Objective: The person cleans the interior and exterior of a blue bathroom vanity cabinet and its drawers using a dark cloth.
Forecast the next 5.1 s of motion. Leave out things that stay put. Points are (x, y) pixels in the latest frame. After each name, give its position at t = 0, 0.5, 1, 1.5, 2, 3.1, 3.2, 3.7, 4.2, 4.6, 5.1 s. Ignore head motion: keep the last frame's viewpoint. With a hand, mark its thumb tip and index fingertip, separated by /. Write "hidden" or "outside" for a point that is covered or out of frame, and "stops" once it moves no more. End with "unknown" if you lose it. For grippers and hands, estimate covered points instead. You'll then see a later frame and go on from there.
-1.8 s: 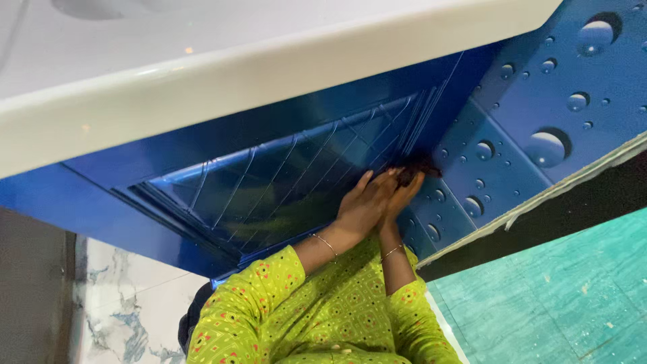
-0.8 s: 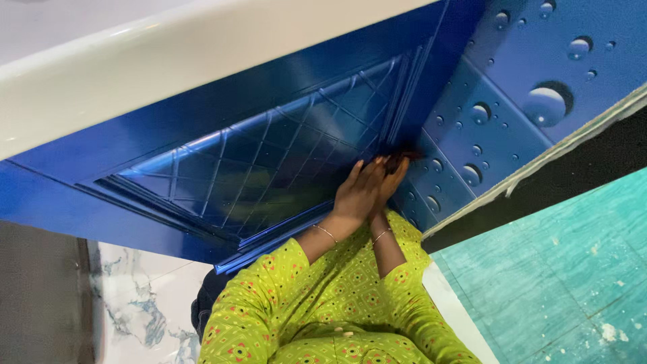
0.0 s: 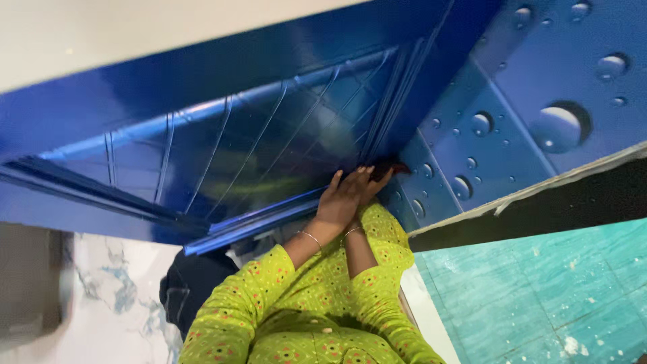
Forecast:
dark maroon cloth: (386, 169) (372, 180) (334, 189) (361, 165) (356, 152) (172, 214) (183, 226) (160, 192) (1, 149) (131, 136) (153, 171)
left hand: (359, 190)/(367, 168) (345, 209)/(350, 183) (298, 231)/(308, 204) (320, 246)/(310, 203) (270, 262)/(248, 218) (124, 296)/(110, 254) (114, 314)/(97, 264) (141, 323)/(106, 250) (28, 317)/outside (122, 255)/outside (134, 255)/outside
right hand: (369, 169)/(389, 165) (335, 190)/(351, 179) (318, 193)/(352, 180) (341, 175)/(376, 160) (327, 168)/(364, 152) (157, 234)/(157, 216) (169, 238)/(168, 228) (133, 222)/(136, 200) outside (61, 210)/(54, 181) (110, 215)/(107, 192)

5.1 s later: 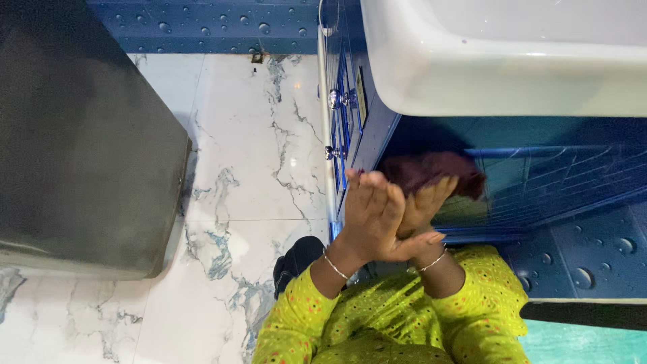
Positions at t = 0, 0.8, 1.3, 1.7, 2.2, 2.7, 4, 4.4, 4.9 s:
dark maroon cloth: (430, 172) (417, 183) (380, 227) (369, 238) (370, 242) (362, 248) (395, 245) (396, 246) (404, 245)
left hand: (437, 240)/(393, 187) (412, 230)/(379, 192) (376, 248)/(355, 228) (369, 261)/(349, 235) (371, 258)/(351, 235) (377, 273)/(359, 255) (405, 278)/(384, 250) (393, 272)/(383, 250) (389, 269)/(385, 252)
right hand: (367, 196)/(375, 177) (356, 201)/(362, 182) (347, 236)/(350, 220) (342, 249)/(344, 235) (349, 249)/(349, 235) (356, 266)/(357, 252) (386, 252)/(391, 250) (386, 250)/(391, 248) (397, 254)/(396, 249)

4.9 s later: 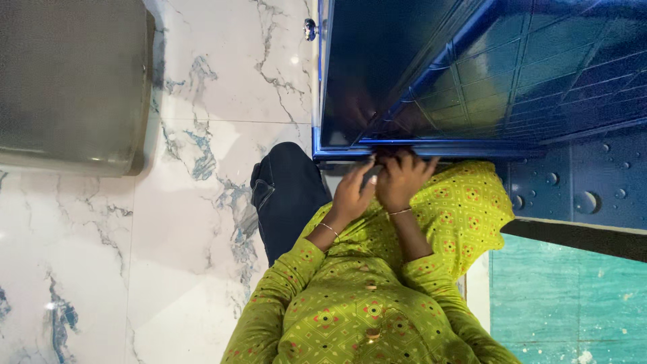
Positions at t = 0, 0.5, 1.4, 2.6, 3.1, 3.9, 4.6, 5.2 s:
dark maroon cloth: (392, 154) (371, 154) (390, 153) (433, 154) (409, 152) (454, 152) (417, 146) (508, 152)
left hand: (371, 179)/(369, 160) (360, 169)/(356, 156) (383, 166)/(382, 157) (426, 175)/(426, 161) (406, 181)/(401, 156) (439, 179)/(455, 154) (421, 177)/(420, 151) (531, 189)/(533, 149)
right hand: (383, 163)/(382, 157) (369, 167)/(372, 156) (388, 165)/(389, 155) (435, 167)/(437, 160) (413, 165)/(409, 157) (449, 152)/(466, 146) (417, 152)/(425, 144) (485, 152)/(499, 149)

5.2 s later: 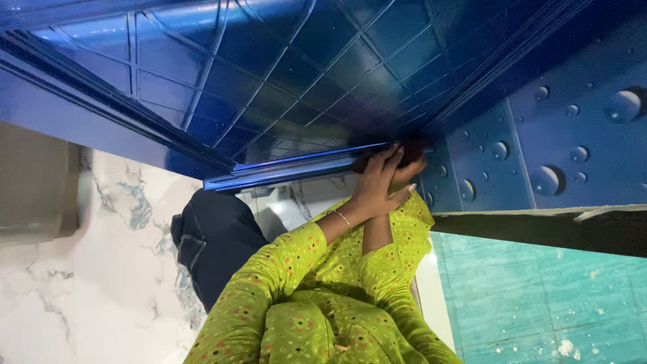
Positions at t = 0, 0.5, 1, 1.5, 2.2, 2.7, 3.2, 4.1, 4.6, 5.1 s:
dark maroon cloth: (402, 154) (369, 161) (419, 156) (375, 163) (381, 167) (334, 173) (280, 191) (239, 194) (313, 181) (300, 188)
left hand: (404, 189)/(394, 150) (370, 200)/(365, 162) (411, 194)/(414, 154) (366, 200)/(367, 166) (377, 202)/(379, 170) (326, 212)/(326, 179) (258, 212)/(255, 194) (249, 212)/(221, 192) (316, 213)/(305, 182) (313, 209)/(289, 190)
right hand: (382, 158)/(393, 153) (346, 168)/(354, 161) (394, 160)/(403, 155) (344, 169)/(352, 161) (360, 165)/(366, 158) (329, 174)/(328, 169) (289, 184)/(287, 184) (236, 196)/(243, 197) (313, 183)/(316, 175) (309, 187)/(317, 186)

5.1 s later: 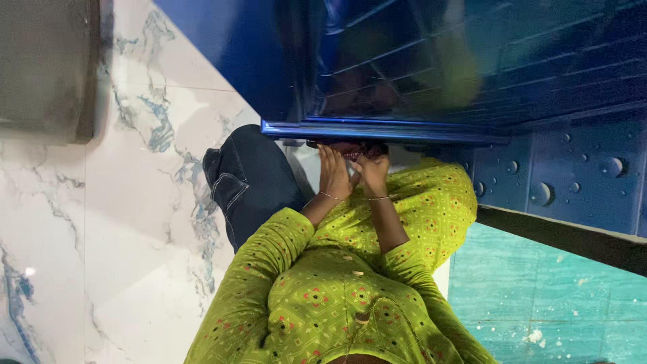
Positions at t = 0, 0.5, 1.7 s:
dark maroon cloth: (349, 150) (412, 151) (331, 159)
left hand: (356, 173)/(337, 149) (399, 167)/(404, 145) (322, 178)/(315, 158)
right hand: (360, 151)/(369, 152) (415, 153)/(428, 145) (338, 169)/(343, 152)

